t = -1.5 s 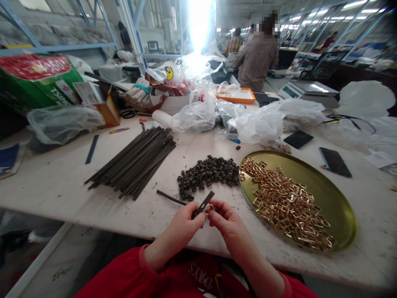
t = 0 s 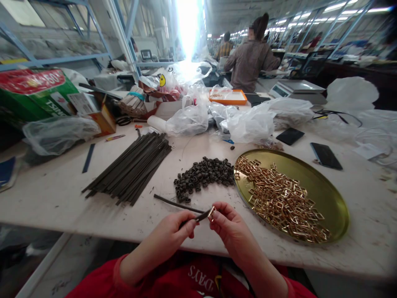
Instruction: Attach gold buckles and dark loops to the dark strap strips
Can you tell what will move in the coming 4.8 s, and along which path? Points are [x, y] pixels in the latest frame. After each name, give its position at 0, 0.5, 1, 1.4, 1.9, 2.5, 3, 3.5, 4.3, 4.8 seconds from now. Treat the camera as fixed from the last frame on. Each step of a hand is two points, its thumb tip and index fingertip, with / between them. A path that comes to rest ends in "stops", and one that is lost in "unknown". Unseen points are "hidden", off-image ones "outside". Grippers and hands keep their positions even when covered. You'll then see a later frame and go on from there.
dark strap strip: [191, 221] [194, 226] [195, 228] [198, 232] [199, 232] [200, 234] [198, 231] [198, 234] stops
gold buckle: [212, 214] [202, 226] [200, 228] [203, 232] [204, 231] [206, 232] [206, 227] [206, 228] [208, 229] [205, 231]
left hand: [196, 219]/[195, 231] [205, 226]/[206, 230] [203, 229]/[199, 236] [205, 230]/[201, 237] [207, 232]/[204, 236] [210, 232]/[206, 240] [210, 229]/[209, 229] [206, 236]/[210, 229] [209, 227]/[206, 234] [208, 231]/[206, 224]
right hand: [213, 212]/[213, 208] [204, 223]/[204, 224] [210, 236]/[202, 229] [206, 233]/[205, 236] [204, 242]/[208, 244] [210, 231]/[208, 227] [211, 235]/[205, 227] [209, 235]/[207, 226] [214, 234]/[206, 224] [214, 234]/[203, 228]

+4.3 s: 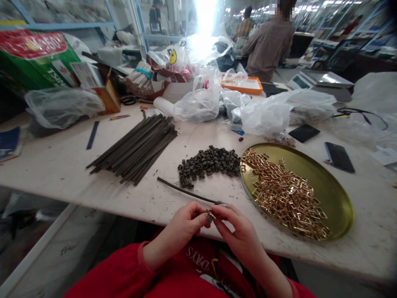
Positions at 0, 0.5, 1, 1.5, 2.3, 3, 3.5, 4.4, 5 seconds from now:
dark strap strip: [203, 214] [203, 217] [200, 221] [201, 222] [198, 223] [200, 225] [199, 222] stops
gold buckle: [211, 214] [208, 215] [211, 218] [212, 222] [206, 225] [208, 227] [207, 219] [209, 220] [210, 222]
left hand: [212, 213]/[207, 218] [211, 216]/[209, 209] [212, 225]/[209, 224] [208, 225]/[212, 227] [206, 223]/[207, 221] [205, 227]/[212, 223] [205, 225]/[208, 210] [208, 221]/[210, 217] [207, 224]/[214, 220]
right hand: [217, 220]/[209, 210] [216, 219]/[205, 212] [215, 217]/[209, 215] [212, 215]/[212, 220] [210, 226]/[207, 228] [214, 224]/[210, 231] [213, 228]/[207, 216] [216, 229]/[211, 218] [216, 221]/[215, 213]

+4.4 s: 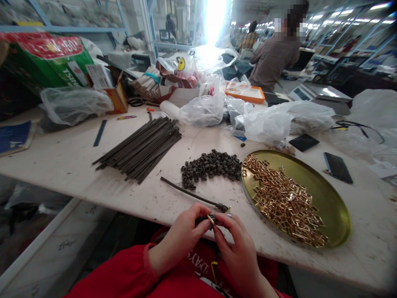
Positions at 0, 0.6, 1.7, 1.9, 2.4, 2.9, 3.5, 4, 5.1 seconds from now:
gold buckle: [212, 219] [213, 221] [214, 226] [215, 222] [215, 223] [210, 215] [207, 218] [207, 210] [207, 221]
left hand: [211, 221]/[213, 217] [209, 223]/[216, 220] [210, 228]/[215, 228] [211, 229]/[213, 231] [211, 227]/[215, 227] [212, 220]/[216, 214] [207, 219]/[213, 216] [205, 213]/[211, 203] [210, 219]/[217, 214]
right hand: [218, 228]/[214, 218] [218, 221]/[217, 214] [220, 227]/[209, 217] [219, 222]/[212, 217] [216, 219]/[214, 216] [216, 218]/[212, 212] [211, 233]/[203, 224] [211, 224]/[209, 220] [211, 233]/[202, 227]

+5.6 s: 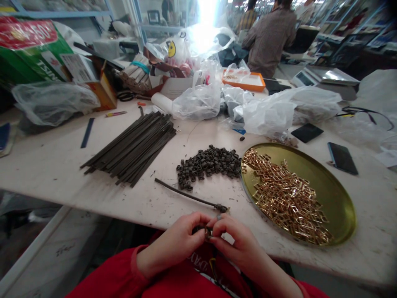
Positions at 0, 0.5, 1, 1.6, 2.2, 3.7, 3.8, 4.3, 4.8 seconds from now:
dark strap strip: [199, 228] [199, 230] [199, 229] [198, 226] [199, 227] [190, 228] [185, 217] [169, 205] [178, 204]
gold buckle: [208, 232] [207, 234] [207, 231] [207, 226] [206, 229] [203, 229] [197, 217] [182, 200] [191, 199]
left hand: [207, 233]/[217, 230] [206, 235]/[217, 231] [205, 233]/[215, 225] [204, 228]/[212, 222] [205, 230]/[212, 221] [201, 228]/[210, 225] [194, 217]/[199, 221] [178, 201]/[181, 207] [187, 201]/[189, 207]
right hand: [212, 236]/[213, 242] [213, 235]/[211, 239] [213, 233]/[213, 235] [213, 238]/[204, 225] [215, 235]/[207, 228] [202, 218]/[202, 208] [198, 206]/[197, 201] [190, 192]/[189, 195] [194, 195]/[198, 194]

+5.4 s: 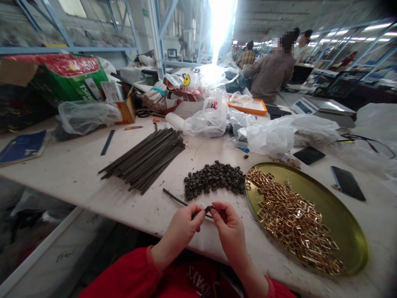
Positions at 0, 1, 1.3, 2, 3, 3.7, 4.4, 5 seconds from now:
dark strap strip: [196, 214] [197, 227] [200, 233] [205, 241] [206, 252] [198, 211] [191, 205] [191, 205]
gold buckle: [208, 210] [207, 232] [211, 233] [223, 243] [221, 253] [228, 231] [233, 215] [233, 215]
small dark loop: [210, 208] [207, 228] [208, 237] hidden [209, 254] [219, 233] [226, 218] [226, 218]
dark strap strip: hidden hidden hidden hidden hidden hidden [173, 162] [171, 209]
left hand: [205, 212]/[205, 221] [206, 225]/[210, 211] [207, 231]/[205, 214] [211, 248]/[210, 248] [210, 258]/[212, 245] [188, 184]/[186, 187] [174, 161]/[174, 166] [180, 202]/[179, 205]
right hand: [212, 210]/[212, 206] [210, 225]/[207, 216] [209, 235]/[204, 227] [211, 243]/[214, 243] [212, 248]/[211, 257] [220, 220]/[215, 210] [223, 203]/[220, 197] [208, 193]/[204, 192]

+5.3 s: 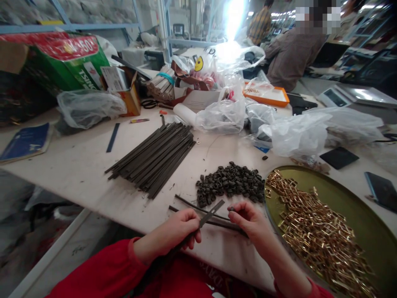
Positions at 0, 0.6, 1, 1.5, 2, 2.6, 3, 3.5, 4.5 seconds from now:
dark strap strip: [192, 230] [211, 230] [209, 241] [213, 244] [225, 243] [232, 234] [231, 230] [227, 240] [224, 225]
small dark loop: [231, 210] [241, 221] [238, 224] [221, 240] [232, 240] [238, 234] hidden hidden hidden
gold buckle: hidden hidden hidden hidden hidden hidden hidden [265, 195] [242, 221]
left hand: [202, 224]/[199, 226] [213, 235]/[218, 224] [215, 246]/[227, 236] [219, 244]/[221, 258] [228, 240]/[221, 221] [236, 238]/[232, 215] [236, 231]/[229, 238] [231, 244]/[228, 251] [240, 232]/[236, 230]
right hand: [230, 213]/[234, 213] [245, 223]/[240, 216] [240, 225]/[235, 220] [224, 242]/[219, 236] [230, 239]/[226, 233] [240, 237]/[229, 231] [268, 188]/[267, 185] [270, 199]/[266, 193] [252, 217]/[246, 209]

